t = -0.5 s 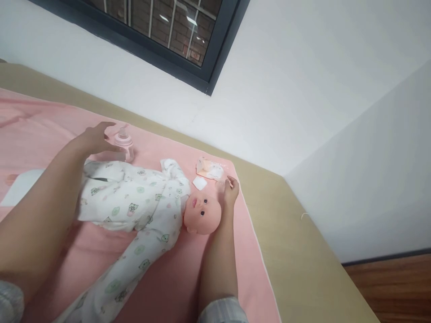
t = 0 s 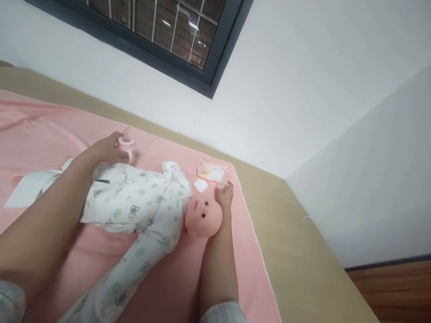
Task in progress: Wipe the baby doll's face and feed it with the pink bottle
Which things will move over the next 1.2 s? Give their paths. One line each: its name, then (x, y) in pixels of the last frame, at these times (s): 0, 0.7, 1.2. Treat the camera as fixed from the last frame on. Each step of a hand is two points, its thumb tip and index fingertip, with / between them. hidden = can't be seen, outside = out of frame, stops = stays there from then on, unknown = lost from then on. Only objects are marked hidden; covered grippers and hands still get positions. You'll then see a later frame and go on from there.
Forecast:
pink baby bottle: (136, 147) (154, 144) (180, 165)
clear bottle cap: (222, 187) (241, 164) (200, 154)
right hand: (218, 190)/(228, 182) (236, 166)/(245, 160) (191, 159)/(204, 142)

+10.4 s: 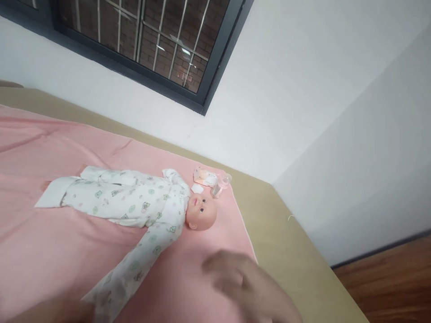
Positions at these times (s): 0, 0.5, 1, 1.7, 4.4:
pink baby bottle: (220, 187) (220, 187) (220, 181) (197, 159) (141, 163)
clear bottle cap: (227, 179) (226, 177) (226, 176) (208, 157) (213, 190)
right hand: (220, 264)/(203, 258) (220, 182)/(229, 172) (220, 183)/(227, 174) (195, 167)/(210, 153) (217, 186)/(218, 184)

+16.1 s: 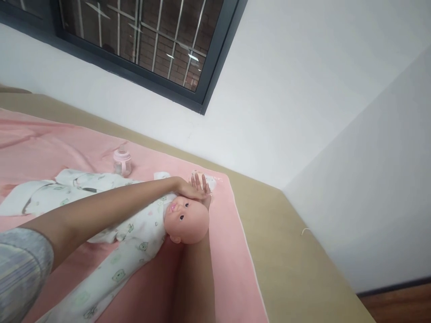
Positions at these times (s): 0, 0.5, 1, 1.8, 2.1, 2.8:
small white wipe: hidden hidden hidden (188, 186) (175, 189) (169, 204)

